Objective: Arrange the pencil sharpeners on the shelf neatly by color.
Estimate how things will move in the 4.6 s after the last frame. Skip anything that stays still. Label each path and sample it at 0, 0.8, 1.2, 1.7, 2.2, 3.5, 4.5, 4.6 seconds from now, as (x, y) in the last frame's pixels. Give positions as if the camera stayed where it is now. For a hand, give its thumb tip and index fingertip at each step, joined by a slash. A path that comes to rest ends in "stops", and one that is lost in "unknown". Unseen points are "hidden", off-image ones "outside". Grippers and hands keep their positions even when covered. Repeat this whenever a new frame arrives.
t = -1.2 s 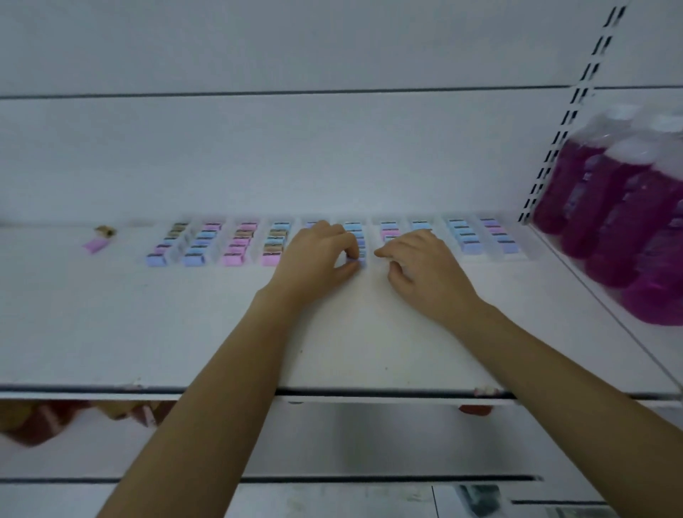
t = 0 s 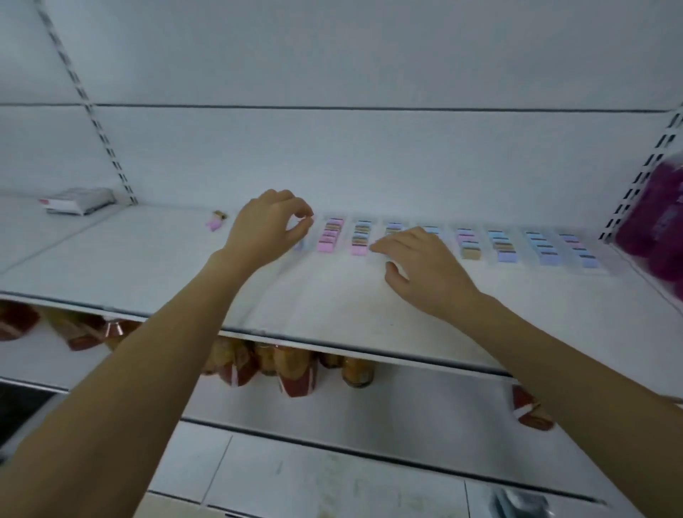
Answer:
pink pencil sharpener: (215, 224) (215, 224) (215, 224) (212, 228) (213, 225) (366, 293) (521, 253) (520, 255)
golden-brown pencil sharpener: (220, 215) (220, 215) (220, 215) (191, 210) (173, 197) (303, 233) (459, 234) (461, 243)
left hand: (308, 215)/(306, 212) (146, 238)/(163, 233) (176, 218)/(201, 203) (185, 211)/(191, 200) (172, 198)/(158, 189) (315, 233)/(307, 229) (480, 240)/(459, 229) (480, 247)/(459, 235)
right hand: (391, 264)/(375, 254) (183, 264)/(185, 245) (190, 241)/(190, 225) (197, 227)/(189, 218) (191, 226)/(188, 213) (347, 294)/(347, 290) (522, 254)/(516, 250) (523, 257)/(515, 254)

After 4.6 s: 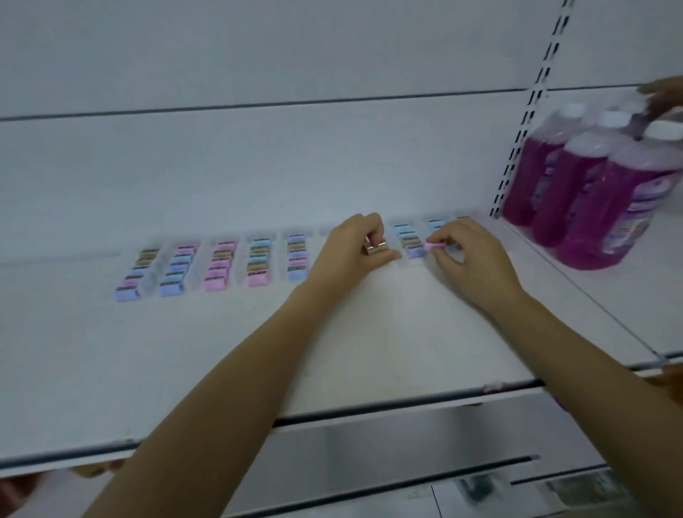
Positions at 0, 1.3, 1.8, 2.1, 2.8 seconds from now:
pink pencil sharpener: (434, 246) (419, 259) stops
golden-brown pencil sharpener: (376, 247) (390, 260) stops
left hand: (395, 248)/(372, 241) (389, 257)/(384, 266) (385, 257)/(380, 261) (385, 260)/(385, 264) (385, 264)/(380, 263)
right hand: (437, 250)/(430, 248) (435, 260)/(424, 258) (430, 255)/(411, 250) (432, 251)/(417, 253) (432, 252)/(422, 246)

